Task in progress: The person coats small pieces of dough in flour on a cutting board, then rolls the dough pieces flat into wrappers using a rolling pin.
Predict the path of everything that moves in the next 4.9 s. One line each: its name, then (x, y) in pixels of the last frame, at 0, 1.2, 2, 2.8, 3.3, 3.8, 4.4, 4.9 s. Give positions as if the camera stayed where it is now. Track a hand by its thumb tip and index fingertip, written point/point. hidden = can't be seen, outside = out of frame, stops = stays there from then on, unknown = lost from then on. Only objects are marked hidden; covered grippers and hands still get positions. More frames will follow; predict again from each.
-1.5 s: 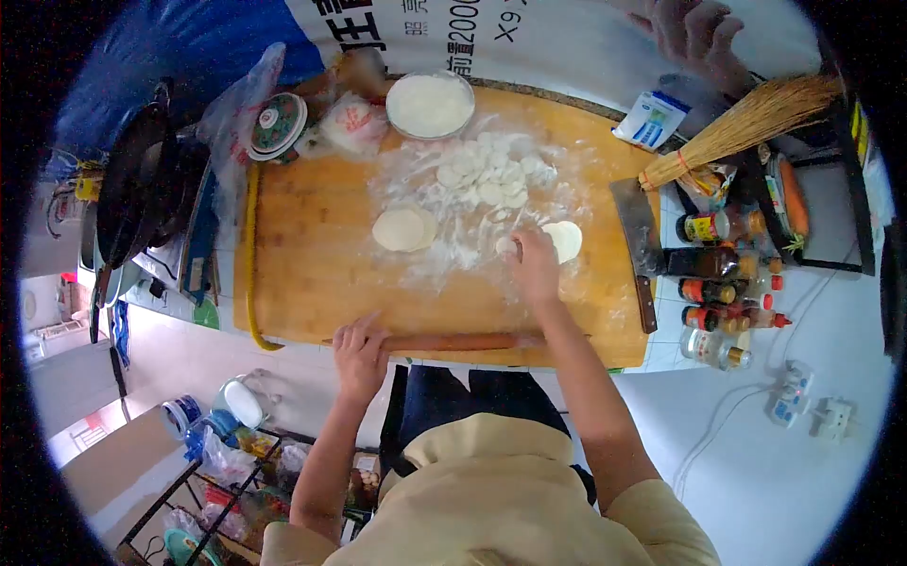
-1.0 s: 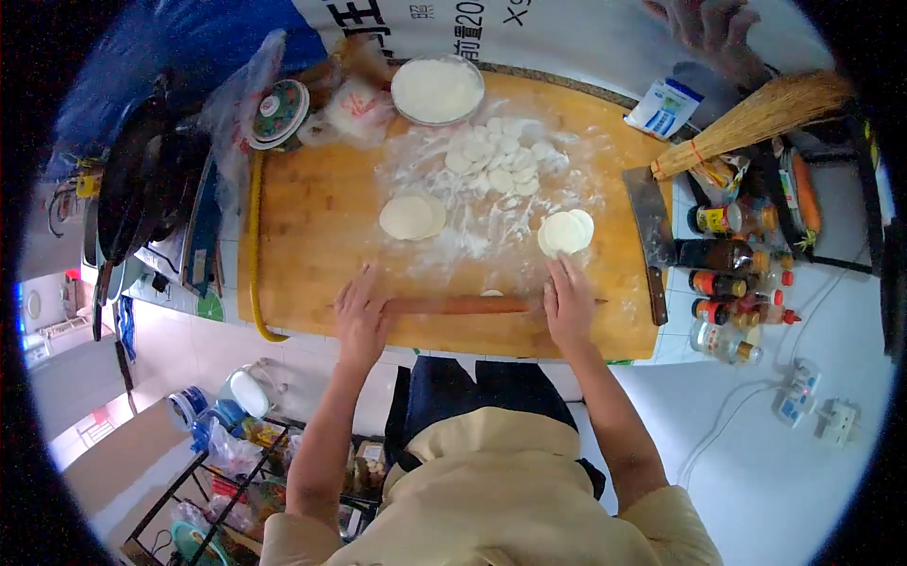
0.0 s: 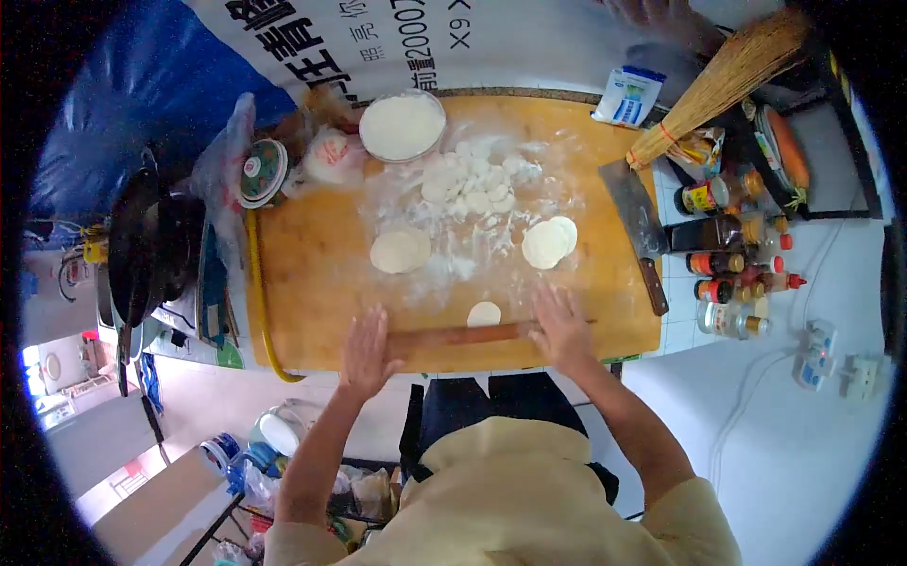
wooden rolling pin: (463, 335) (451, 332) (450, 330) (451, 320) (453, 341) (462, 350) stops
small white dough piece: (485, 316) (481, 313) (480, 309) (475, 305) (473, 307) (481, 298) (546, 241) (546, 241)
small white dough piece: hidden hidden hidden hidden hidden hidden (503, 195) (490, 259)
left hand: (397, 347)/(378, 300) (392, 353)/(373, 307) (393, 361)/(379, 316) (390, 343)/(371, 299) (389, 355)/(385, 340) (396, 363)/(394, 356) (405, 364)/(403, 358) (399, 369)/(397, 362)
right hand: (535, 326)/(538, 284) (526, 327)/(521, 287) (527, 323)/(519, 288) (527, 317)/(518, 282) (510, 320)/(516, 287) (495, 295)/(502, 284) (500, 196)/(506, 189) (495, 273)/(491, 254)

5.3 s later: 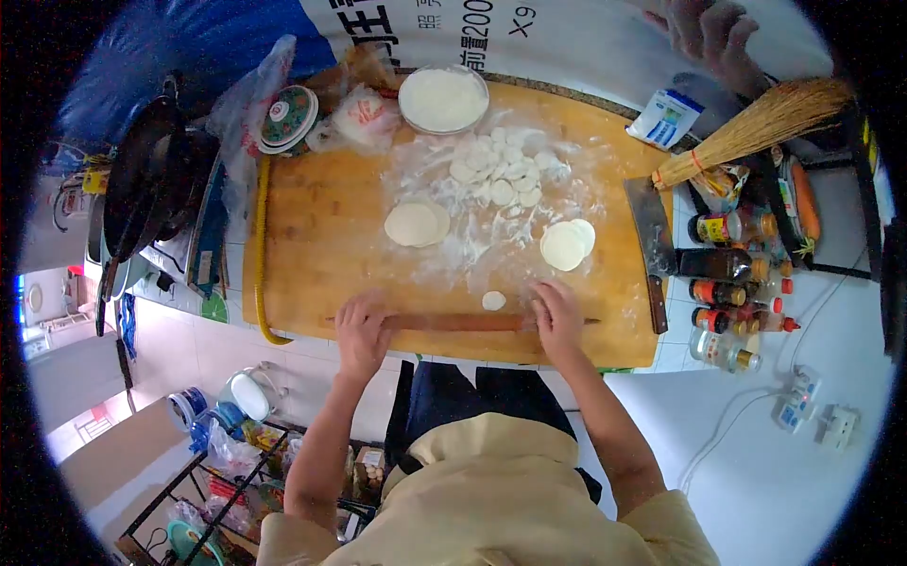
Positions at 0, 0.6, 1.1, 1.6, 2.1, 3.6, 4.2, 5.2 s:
wooden rolling pin: (462, 323) (475, 282) (465, 302) (459, 299) (463, 277) (457, 279) (448, 308) (449, 325)
left hand: (389, 323)/(387, 311) (412, 281)/(390, 232) (407, 308)/(388, 255) (398, 312)/(382, 257) (399, 272)/(375, 218) (384, 277)/(367, 226) (384, 321)/(370, 275) (378, 329)/(377, 319)
right hand: (533, 307)/(530, 284) (540, 267)/(553, 230) (537, 313)/(540, 273) (535, 309)/(536, 266) (533, 278)/(544, 233) (530, 279)/(533, 235) (529, 319)/(527, 283) (503, 311)/(512, 279)

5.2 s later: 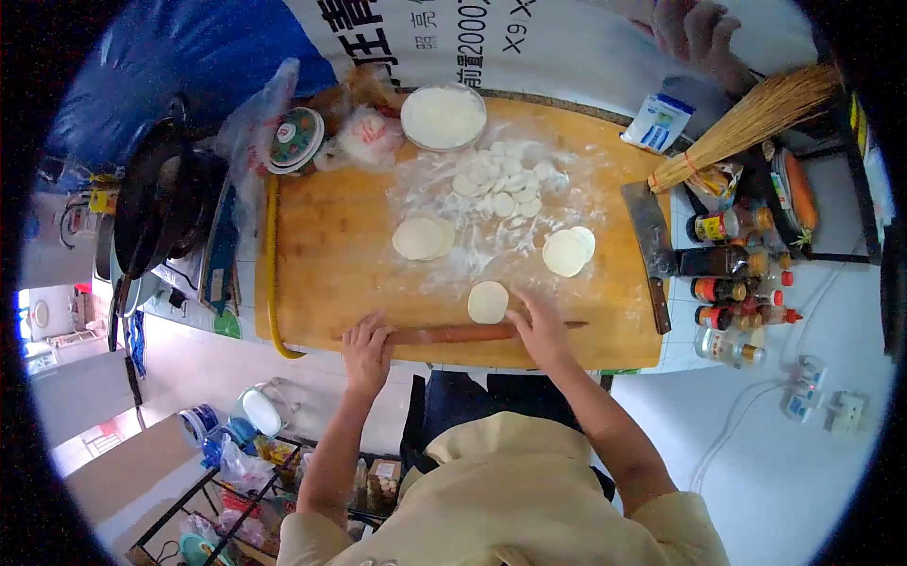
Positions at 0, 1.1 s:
left hand: (389, 341)/(389, 330) (403, 354)/(402, 345)
right hand: (509, 318)/(517, 287) (528, 198)/(538, 189)

